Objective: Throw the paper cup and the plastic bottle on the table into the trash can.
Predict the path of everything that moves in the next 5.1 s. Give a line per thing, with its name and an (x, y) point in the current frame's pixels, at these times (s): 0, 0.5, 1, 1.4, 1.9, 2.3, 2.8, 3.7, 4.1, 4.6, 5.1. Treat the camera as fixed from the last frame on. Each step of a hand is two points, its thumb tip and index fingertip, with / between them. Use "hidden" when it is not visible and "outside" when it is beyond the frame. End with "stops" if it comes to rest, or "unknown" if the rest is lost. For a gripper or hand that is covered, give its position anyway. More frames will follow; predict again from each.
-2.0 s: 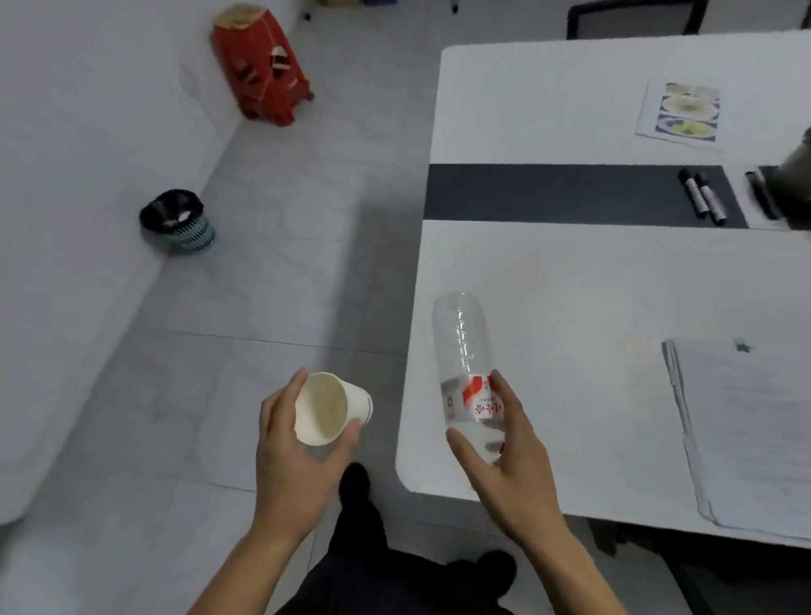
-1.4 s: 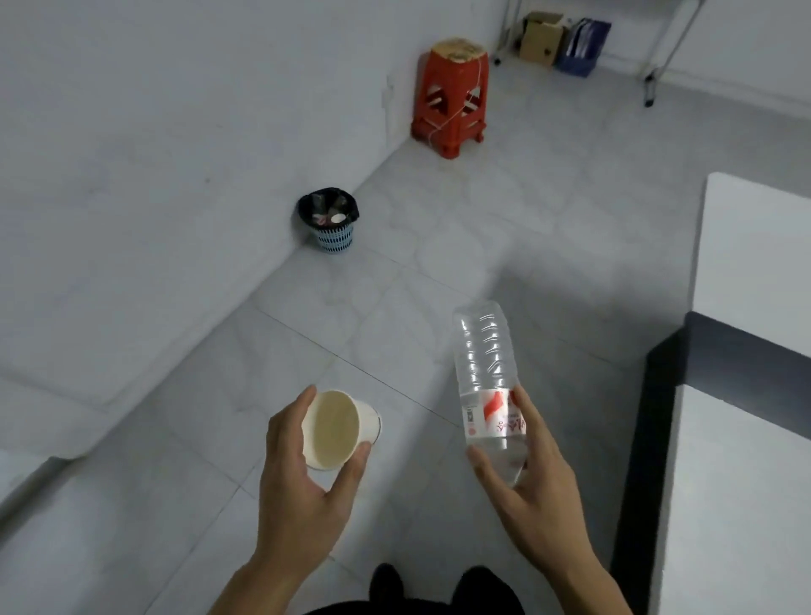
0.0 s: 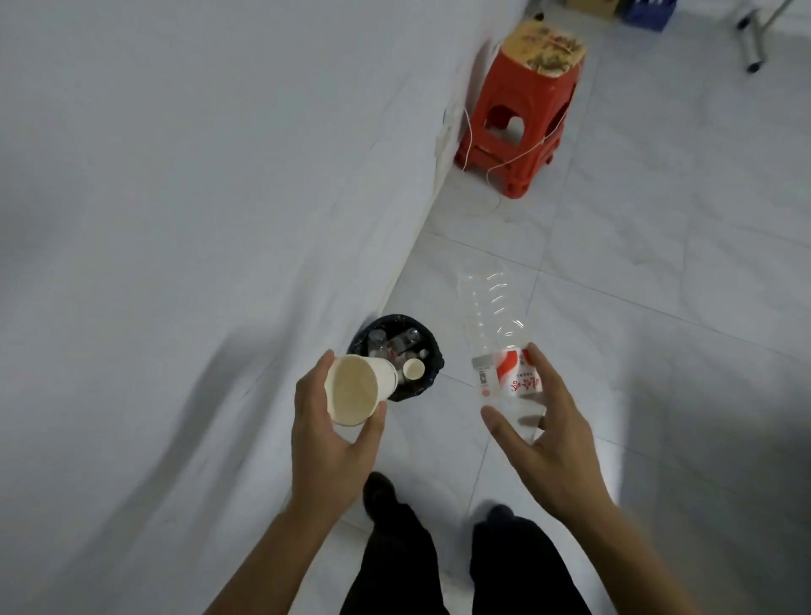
white paper cup: (360, 387) (398, 353) (398, 363) hidden hidden hidden hidden hidden hidden hidden hidden
clear plastic bottle with red label: (502, 349) (461, 353) (446, 370) (390, 367) (401, 375) (401, 375) (401, 375) hidden hidden hidden hidden
left hand: (382, 405)/(335, 352) (408, 364)/(388, 339) (413, 371)/(390, 356) (381, 398)/(367, 381) (394, 362)/(383, 351) (437, 303)/(428, 278) (499, 465)/(516, 425) unknown
right hand: (487, 415)/(530, 346) (455, 375)/(473, 347) (441, 387)/(453, 365) (397, 382)/(404, 359) (449, 359)/(455, 345) (548, 318)/(556, 294) outside unknown

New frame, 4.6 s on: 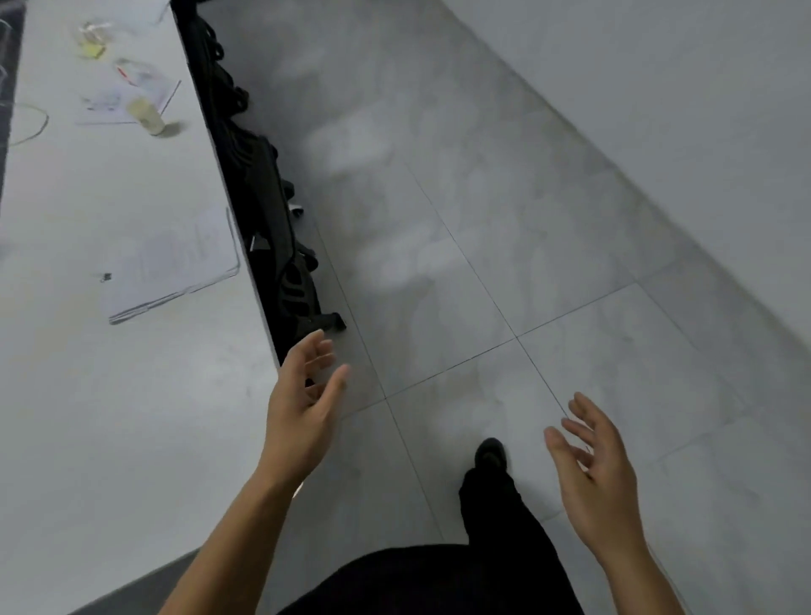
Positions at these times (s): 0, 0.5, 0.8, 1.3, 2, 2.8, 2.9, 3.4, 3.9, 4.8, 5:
white paper cup: (146, 115) (146, 115) (146, 115) (146, 115) (146, 115) (146, 115) (146, 115) (132, 87) outside outside outside
clear plastic bottle with red label: (134, 74) (134, 74) (134, 74) (134, 74) (134, 74) (122, 75) (123, 76) (119, 47) (129, 6) outside outside
left hand: (342, 369)/(325, 331) (333, 186)/(309, 169) (313, 79)/(293, 65) (273, 3)/outside (152, 6)/(133, 11) (149, 71)/(136, 90) (145, 82)/(133, 103) (127, 66)/(118, 86) outside outside outside
right hand: (552, 431)/(573, 393) (503, 147)/(504, 117) (449, 36)/(449, 10) outside outside (126, 78)/(111, 64) (130, 78)/(115, 66) (107, 32)/(96, 37) outside outside outside

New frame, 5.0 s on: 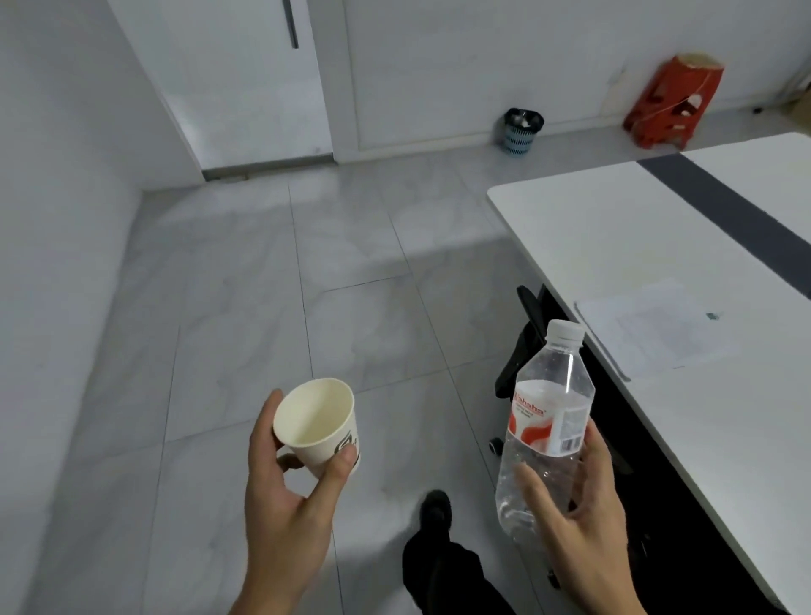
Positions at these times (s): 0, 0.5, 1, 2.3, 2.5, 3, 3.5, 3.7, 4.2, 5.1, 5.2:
white paper cup: (319, 426) (326, 166) (348, 84) outside outside outside (536, 83) (533, 109) (529, 124) stops
clear plastic bottle with red label: (546, 431) (473, 169) (446, 88) outside outside (585, 7) (566, 65) (558, 84) (542, 98) (534, 101) (534, 101)
left hand: (351, 468)/(283, 392) (349, 166)/(303, 141) (359, 77)/(334, 70) outside outside outside (537, 81)/(536, 75) (535, 107)/(533, 103) (523, 117)/(519, 116) (541, 57)/(541, 59) (551, 33)/(551, 37)
right hand: (516, 476)/(572, 406) (455, 188)/(487, 162) (434, 98)/(459, 87) (520, 0)/outside outside (576, 13)/(591, 9) (559, 63)/(570, 70) (551, 82)/(561, 89) (538, 100)/(547, 104) (561, 64)/(567, 68) (574, 42)/(581, 45)

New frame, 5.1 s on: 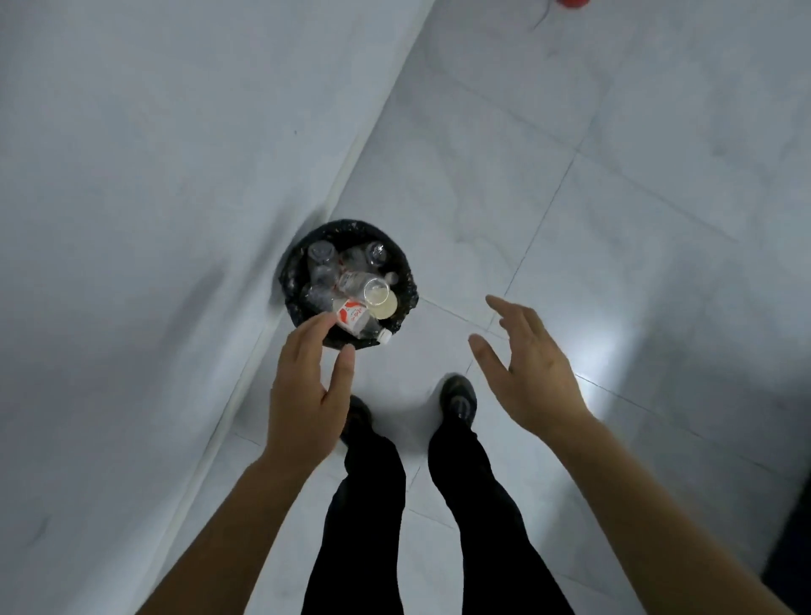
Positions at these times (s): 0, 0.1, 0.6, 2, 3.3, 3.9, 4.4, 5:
left hand: (345, 348)/(334, 315) (353, 375)/(337, 319) unknown
right hand: (477, 335)/(489, 296) (567, 362)/(587, 305) unknown

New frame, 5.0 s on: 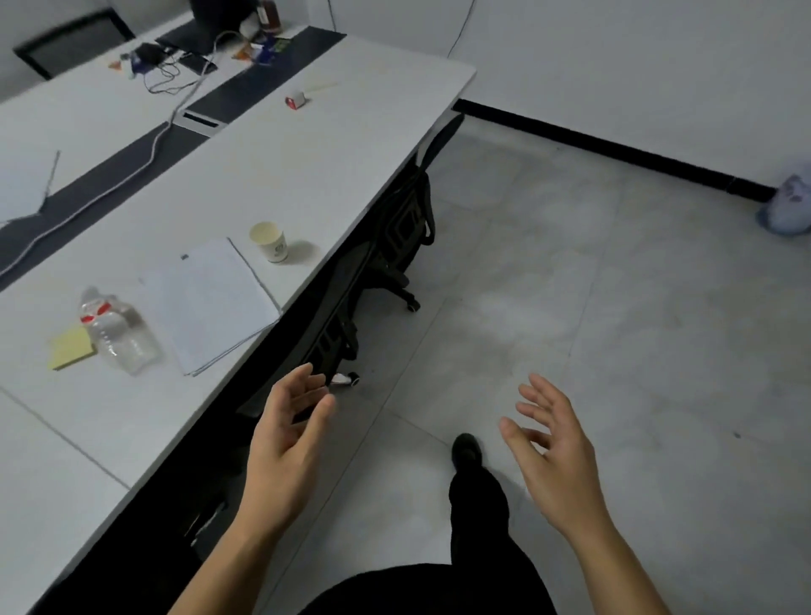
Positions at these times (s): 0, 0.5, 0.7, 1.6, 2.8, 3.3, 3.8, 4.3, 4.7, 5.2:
white paper cup: (269, 241) (269, 241) (269, 241) (260, 246) (218, 505) hidden hidden hidden hidden hidden
clear plastic bottle with red label: (118, 330) (118, 330) (118, 330) (100, 311) outside hidden hidden hidden hidden hidden
left hand: (327, 399)/(315, 365) (248, 298)/(218, 286) (205, 294)/(181, 287) (126, 310)/(96, 337) outside unknown
right hand: (504, 421)/(528, 375) (346, 231)/(343, 201) (288, 239)/(292, 208) (245, 252)/(247, 225) (247, 525)/(164, 507) unknown

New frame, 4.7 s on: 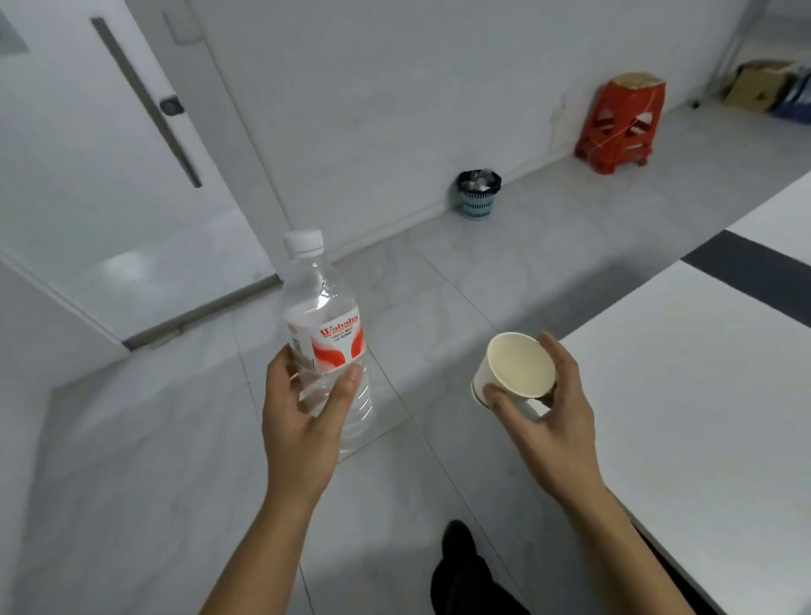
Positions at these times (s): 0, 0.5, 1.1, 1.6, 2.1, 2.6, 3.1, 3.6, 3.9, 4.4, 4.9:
white paper cup: (513, 370) (424, 192) (468, 102) (485, 68) (499, 75) (496, 155) (485, 189) stops
clear plastic bottle with red label: (327, 340) (328, 158) (413, 75) (443, 39) (465, 49) (475, 127) (468, 150) (477, 165) (475, 156) (475, 156) hidden
left hand: (359, 369)/(317, 337) (343, 180)/(320, 168) (419, 85)/(409, 80) (447, 51)/(438, 49) (467, 61)/(462, 57) (476, 140)/(469, 137) (469, 162)/(462, 157) (474, 174)/(469, 167) (469, 155)/(465, 158) (488, 49)/(487, 53) (497, 46)/(503, 45)
right hand: (492, 391)/(539, 333) (410, 194)/(435, 169) (454, 96)/(480, 88) (476, 61)/(494, 55) (490, 67)/(507, 64) (490, 147)/(503, 149) (482, 185)/(490, 180) (483, 183)/(492, 179) (493, 167)/(499, 171) (525, 61)/(533, 63) (501, 51)/(513, 55)

